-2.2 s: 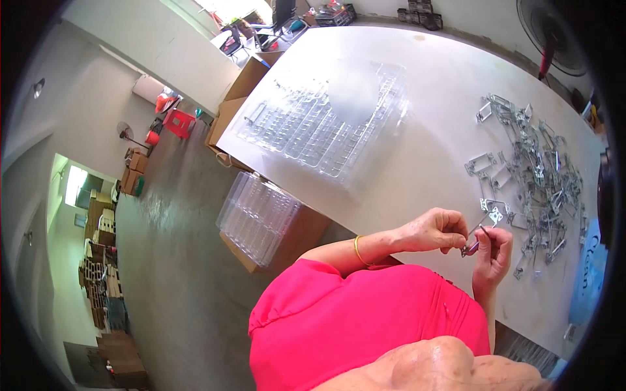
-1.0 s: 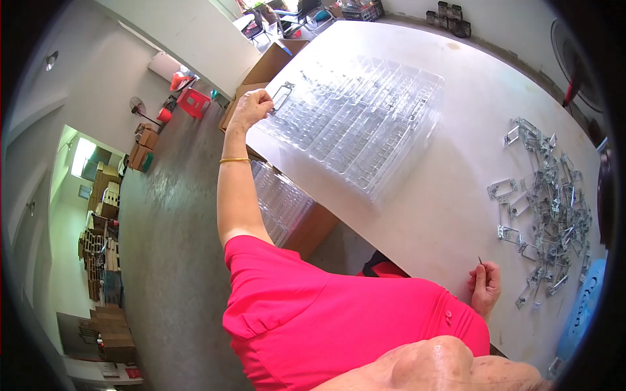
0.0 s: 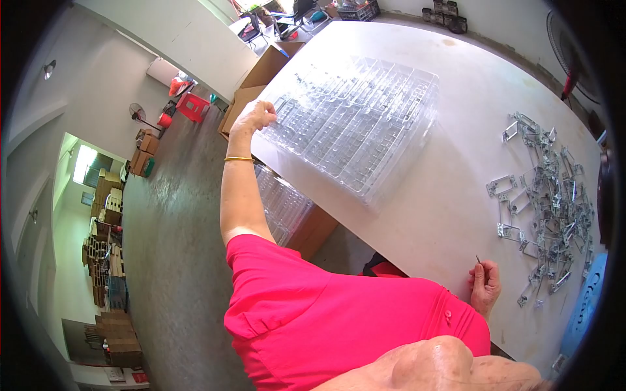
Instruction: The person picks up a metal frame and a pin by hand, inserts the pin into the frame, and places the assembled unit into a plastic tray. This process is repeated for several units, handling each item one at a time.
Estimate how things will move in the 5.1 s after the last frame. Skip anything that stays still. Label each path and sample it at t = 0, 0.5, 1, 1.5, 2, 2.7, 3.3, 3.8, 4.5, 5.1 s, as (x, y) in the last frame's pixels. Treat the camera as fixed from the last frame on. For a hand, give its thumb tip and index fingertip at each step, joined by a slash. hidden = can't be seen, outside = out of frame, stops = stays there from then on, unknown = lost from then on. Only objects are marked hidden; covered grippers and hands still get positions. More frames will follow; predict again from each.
rectangular metal frame: (502, 185) (502, 185) (502, 185) (502, 185) (502, 185) (502, 185) (499, 180) (494, 254) (483, 246) (482, 240)
thin metal pin: (478, 260) (478, 260) (479, 261) (479, 261) (480, 261) (485, 262) (506, 250) (523, 238) (507, 229) (499, 240)
left hand: (274, 118)/(272, 119) (274, 116)/(274, 116) (259, 82)/(264, 81) (261, 95)/(269, 93) (257, 115)/(268, 112) (462, 202)/(475, 194) (494, 189)/(494, 186) (484, 251)/(487, 254) (484, 231)/(491, 248) (484, 241)/(490, 236)

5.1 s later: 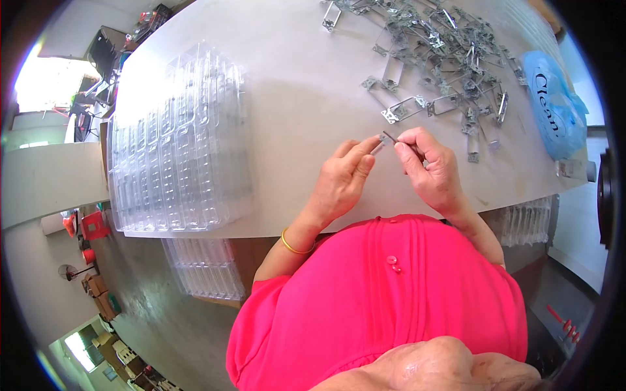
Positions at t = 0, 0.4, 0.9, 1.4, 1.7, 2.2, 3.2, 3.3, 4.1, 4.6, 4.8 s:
rectangular metal frame: (373, 152) (375, 155) (375, 166) (384, 160) (369, 159) (366, 149) (388, 171) (387, 176) (379, 158) (374, 151) (386, 169)
thin metal pin: (391, 138) (396, 144) (392, 149) (410, 131) (400, 139) (394, 139) (409, 163) (410, 163) (388, 147) (394, 147) (389, 157)
left hand: (373, 155)/(378, 140) (373, 162)/(380, 144) (374, 176)/(382, 158) (380, 169)/(386, 164) (359, 146)/(381, 154) (363, 151)/(374, 146) (382, 179)/(388, 170) (381, 179)/(388, 169) (377, 164)/(381, 156) (370, 154)/(369, 148) (380, 164)/(384, 165)
right hand: (402, 148)/(402, 145) (402, 147)/(393, 139) (398, 149)/(395, 156) (421, 129)/(420, 129) (416, 145)/(418, 139) (406, 151)/(410, 148) (407, 142)/(408, 153) (410, 141)/(409, 153) (401, 156)/(407, 155) (407, 154)/(414, 152) (405, 156)/(407, 152)

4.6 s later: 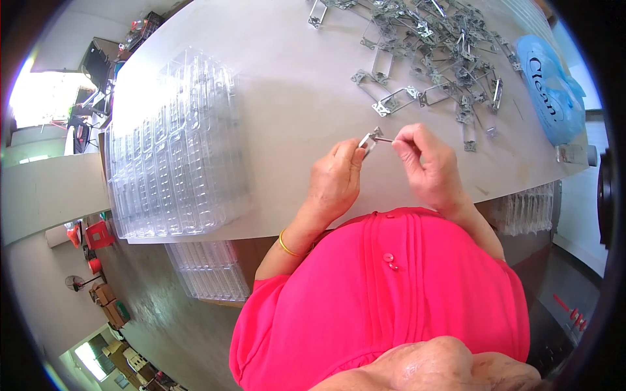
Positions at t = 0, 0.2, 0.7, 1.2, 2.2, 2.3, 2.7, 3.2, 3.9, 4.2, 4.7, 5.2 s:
rectangular metal frame: (366, 146) (378, 163) (365, 147) (359, 162) (373, 164) (376, 167) (358, 166) (356, 150) (372, 160) (382, 173) (363, 150) (354, 143)
thin metal pin: (384, 140) (380, 150) (384, 132) (378, 133) (385, 151) (388, 164) (388, 135) (374, 141) (374, 160) (393, 147) (373, 147) (374, 154)
left hand: (361, 149)/(360, 143) (371, 159)/(376, 158) (357, 163)/(365, 125) (346, 151)/(374, 143) (377, 172)/(380, 165) (378, 171)/(383, 173) (347, 144)/(378, 163) (352, 145)/(368, 154) (375, 167)/(367, 159) (386, 180)/(380, 174) (355, 146)/(373, 158) (364, 153)/(355, 136)
right hand: (398, 146)/(405, 144) (396, 148)/(398, 144) (398, 136)/(398, 135) (395, 140)/(397, 140) (393, 141)/(387, 148) (389, 147)/(388, 157) (407, 127)/(409, 126) (389, 150)/(394, 145) (385, 149)/(383, 152) (388, 132)/(389, 138) (384, 151)/(391, 148) (389, 156)/(392, 162)

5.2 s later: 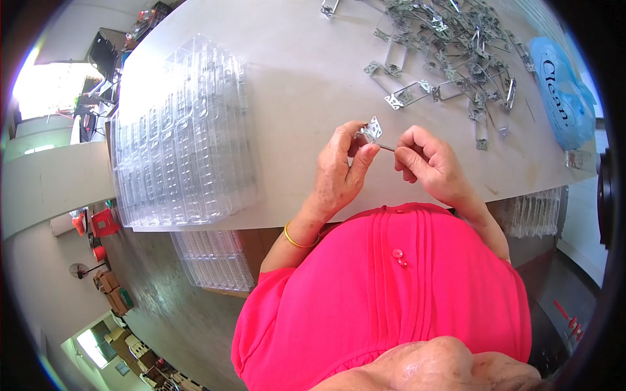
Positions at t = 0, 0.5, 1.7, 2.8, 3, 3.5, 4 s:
rectangular metal frame: (367, 135) (389, 150) (368, 143) (101, 160) (109, 142) (119, 137) (126, 137)
thin metal pin: (386, 148) (389, 135) (390, 168) (399, 142) stops
left hand: (376, 146)/(367, 128) (386, 162)/(387, 132) (376, 173)/(380, 169) (99, 170)/(99, 167) (106, 153)/(107, 152) (115, 146)/(113, 144) (118, 144)/(116, 139)
right hand: (402, 150)/(404, 156) (400, 143)/(406, 139) (401, 173)/(409, 174) (410, 145)/(413, 148) stops

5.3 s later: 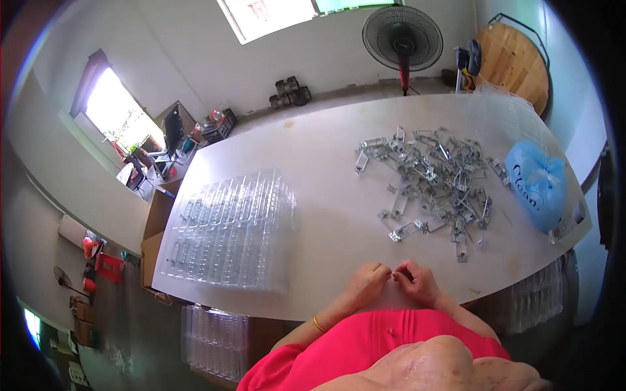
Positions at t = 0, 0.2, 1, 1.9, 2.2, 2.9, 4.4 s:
rectangular metal frame: (405, 231) (405, 231) (405, 231) (405, 231) (405, 231) (405, 231) (393, 239)
thin metal pin: (393, 274) (389, 276) (388, 280) hidden hidden hidden (424, 262)
left hand: (389, 278)/(389, 272) (385, 280)/(384, 279) (384, 279)/(384, 278) (387, 276)/(385, 275) (387, 278)/(386, 276) (387, 278)/(387, 276) (391, 247)/(390, 243)
right hand: (398, 275)/(401, 271) (393, 281)/(395, 277) (392, 280)/(394, 277) (394, 280)/(399, 277) (396, 278)/(400, 278) (407, 288)/(411, 285) (428, 263)/(428, 261)

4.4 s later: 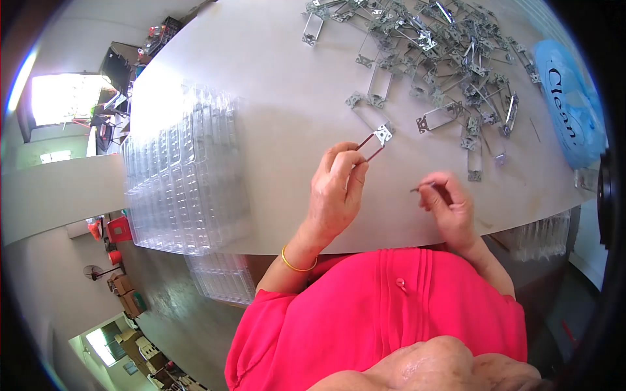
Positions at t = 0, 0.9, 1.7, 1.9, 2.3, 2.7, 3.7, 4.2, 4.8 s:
rectangular metal frame: (370, 148) (346, 176) (348, 177) (347, 175) (344, 173) (352, 176) (349, 175) (348, 176) (365, 186)
thin metal pin: (419, 189) (359, 152) (361, 146) (356, 148) (358, 149) (357, 155) (371, 149) (361, 148) (371, 173)
left hand: (365, 166)/(362, 161) (324, 168)/(332, 163) (329, 169)/(339, 180) (330, 170)/(341, 182) (339, 179)/(345, 179) (349, 185)/(348, 184) (331, 174)/(346, 168) (335, 181)/(343, 169) (362, 200)/(361, 183)
right hand: (425, 192)/(424, 188) (359, 150)/(361, 146) (366, 150)/(364, 141) (364, 151)/(362, 143) (366, 156)/(367, 146) (367, 157)/(364, 147) (378, 152)/(383, 142) (373, 154)/(379, 155) (373, 158)/(371, 165)

